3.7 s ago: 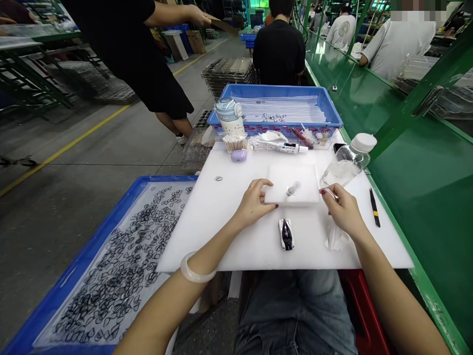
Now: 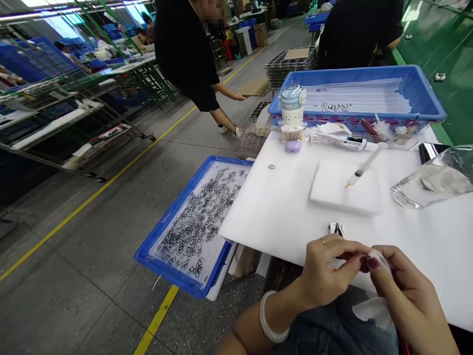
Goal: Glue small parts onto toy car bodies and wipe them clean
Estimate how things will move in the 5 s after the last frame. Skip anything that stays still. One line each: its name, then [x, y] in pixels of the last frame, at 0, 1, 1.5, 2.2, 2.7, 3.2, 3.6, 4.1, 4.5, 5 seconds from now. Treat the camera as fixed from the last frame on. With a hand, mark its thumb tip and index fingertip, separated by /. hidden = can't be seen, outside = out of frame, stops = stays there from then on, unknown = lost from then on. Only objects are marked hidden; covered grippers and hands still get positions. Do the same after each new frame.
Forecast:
white wiping cloth: [377, 296] [346, 251] [387, 254] [359, 254] [356, 252] [365, 252] [353, 259] [417, 305] [415, 304] [434, 263]
black and white toy car: [336, 230] [336, 230] [336, 230] [340, 238] [339, 240] [342, 243] [341, 247] [339, 246] [339, 247] [343, 244]
small black window trim: [363, 259] [334, 250] [341, 250] [343, 246] [338, 242] hidden hidden hidden hidden hidden
left hand: [366, 257]/[377, 251] [342, 250]/[338, 248] [343, 253]/[339, 246] [341, 249]/[343, 240] [334, 245]/[340, 237] [342, 259]/[357, 237] [340, 248]/[345, 237] [337, 246]/[345, 237] [332, 243]/[344, 237] [335, 238]/[347, 236]
right hand: [367, 264]/[364, 256] [353, 263]/[346, 255] [393, 259]/[389, 255] [351, 247]/[347, 247] [350, 245]/[347, 247] [371, 255]/[363, 250] [357, 261]/[351, 250] [354, 259]/[349, 250] [353, 267]/[345, 256] [346, 251]/[351, 246]

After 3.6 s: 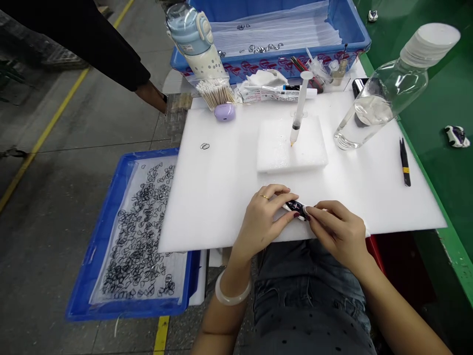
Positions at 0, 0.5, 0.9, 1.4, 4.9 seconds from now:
white wiping cloth: [310, 215] [362, 233] [361, 234] [374, 200] [374, 200]
black and white toy car: [456, 137] [456, 137] [456, 137] [456, 137] outside
left hand: [296, 210]/[299, 198] [294, 209]/[299, 198] [289, 208]/[298, 198] [290, 202]/[301, 196] [281, 291]/[289, 258]
right hand: [313, 216]/[306, 209] [310, 215]/[304, 209] [309, 225]/[300, 217] [302, 211]/[306, 205] outside

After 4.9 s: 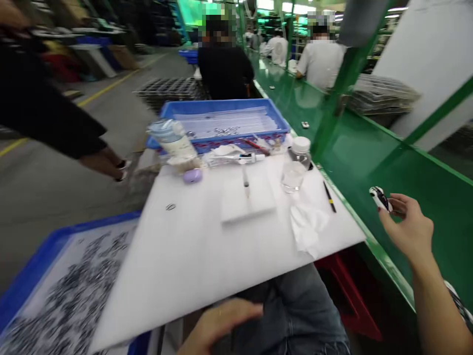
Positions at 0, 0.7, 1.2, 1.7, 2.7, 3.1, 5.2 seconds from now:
glue syringe: [245, 177] [244, 174] [264, 212] [279, 220] [282, 222] [277, 221] [240, 186]
black and white toy car: [381, 199] [257, 257] [257, 242] [257, 241] [260, 241] stops
left hand: [247, 342]/[255, 301] [268, 273]/[266, 242] [276, 245]/[266, 233] [273, 244]/[266, 235] [273, 243]/[265, 234] [277, 249]/[266, 238] [114, 301]/[103, 302]
right hand: [375, 207]/[385, 194] [240, 188]/[243, 188] [279, 217]/[255, 218] [306, 200]/[284, 235] [297, 206]/[284, 238] [252, 205]/[265, 231] unknown

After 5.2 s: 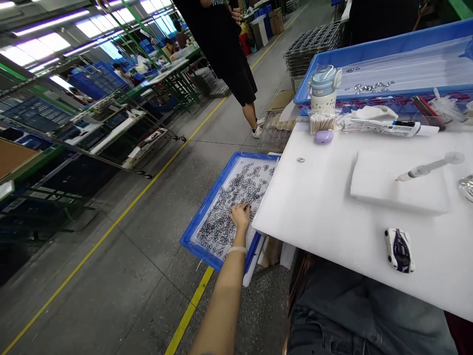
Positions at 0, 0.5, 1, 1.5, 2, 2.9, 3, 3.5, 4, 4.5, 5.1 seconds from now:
white wiping cloth: hidden hidden outside outside outside [416, 258] [427, 268] outside [448, 267] [436, 264] [431, 264]
small black window trim: [246, 208] [240, 203] [295, 217] [307, 216] [398, 253] [397, 253] [405, 257] [396, 254] [406, 256] [399, 251] [399, 249]
left hand: [250, 204]/[246, 201] [241, 202]/[244, 197] [289, 216]/[296, 216] [308, 217]/[308, 215] [405, 253]/[399, 249] [410, 256]/[395, 250] [412, 258]/[397, 249] [400, 257]/[397, 249] [404, 259]/[410, 253] [393, 252]/[402, 244] [393, 251]/[402, 245]

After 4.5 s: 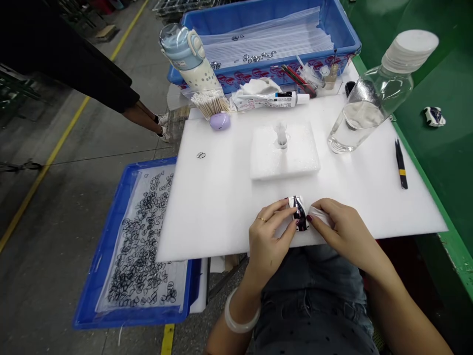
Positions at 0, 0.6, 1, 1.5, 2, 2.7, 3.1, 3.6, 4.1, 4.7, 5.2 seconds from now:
glue syringe: [282, 136] [282, 136] [282, 136] [282, 136] [282, 136] [282, 136] [282, 136] [282, 136] [282, 136] [291, 123] [352, 201]
white wiping cloth: [319, 215] [317, 216] [331, 218] [310, 226] [348, 182] stops
black and white toy car: [299, 213] [298, 212] [303, 216] [300, 218] [303, 217] [298, 218] [403, 194] outside stops
black and white toy car: [434, 116] [434, 116] [434, 116] [434, 116] [434, 116] [434, 116] [434, 116] [467, 160] [291, 225] [286, 223] [282, 213]
left hand: [294, 218]/[297, 209] [294, 218]/[298, 210] [303, 226]/[311, 207] [294, 217]/[304, 206] [292, 215]/[304, 205] [284, 213]/[296, 199] [283, 214]/[294, 205] [290, 218]/[298, 208] [285, 213]/[282, 192] [301, 229]/[302, 201] [307, 214]/[300, 204]
right hand: [311, 215]/[310, 218] [309, 215]/[310, 218] [326, 218]/[320, 217] [309, 234]/[299, 229] [312, 222]/[320, 212] [321, 222]/[318, 212] [392, 203]/[419, 180] [458, 169]/outside [311, 214]/[292, 209] [276, 147]/[280, 156] [460, 184]/[344, 219]

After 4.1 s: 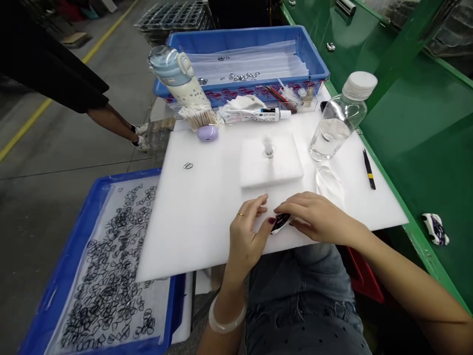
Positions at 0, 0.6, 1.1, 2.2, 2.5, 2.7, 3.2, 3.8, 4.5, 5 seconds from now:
glue syringe: [268, 148] [277, 135] [329, 198] [324, 196] [326, 196] [327, 196] [326, 145] [291, 152] stops
black tweezers with yellow band: [369, 170] [369, 170] [369, 170] [369, 170] [369, 170] [369, 170] [369, 170] [369, 170] [400, 175] [343, 224]
black and white toy car: [280, 222] [275, 222] [270, 212] [270, 210] [271, 210] [272, 210] [281, 217] [291, 223] [281, 224] [274, 223]
left hand: [274, 215]/[271, 197] [290, 231]/[289, 205] [294, 216]/[288, 207] [294, 218]/[287, 208] [294, 219]/[287, 207] [294, 219]/[286, 207] [297, 231]/[287, 209] [290, 236]/[288, 214] [290, 229]/[287, 210] [292, 229]/[287, 209]
right hand: [298, 216]/[281, 211] [264, 156]/[267, 164] [392, 179]/[324, 215] [374, 170]/[320, 214] [374, 170]/[321, 214] [373, 170]/[320, 212] [291, 122]/[297, 165] [369, 181]/[371, 181] [380, 175]/[379, 174] [312, 228]/[313, 221]

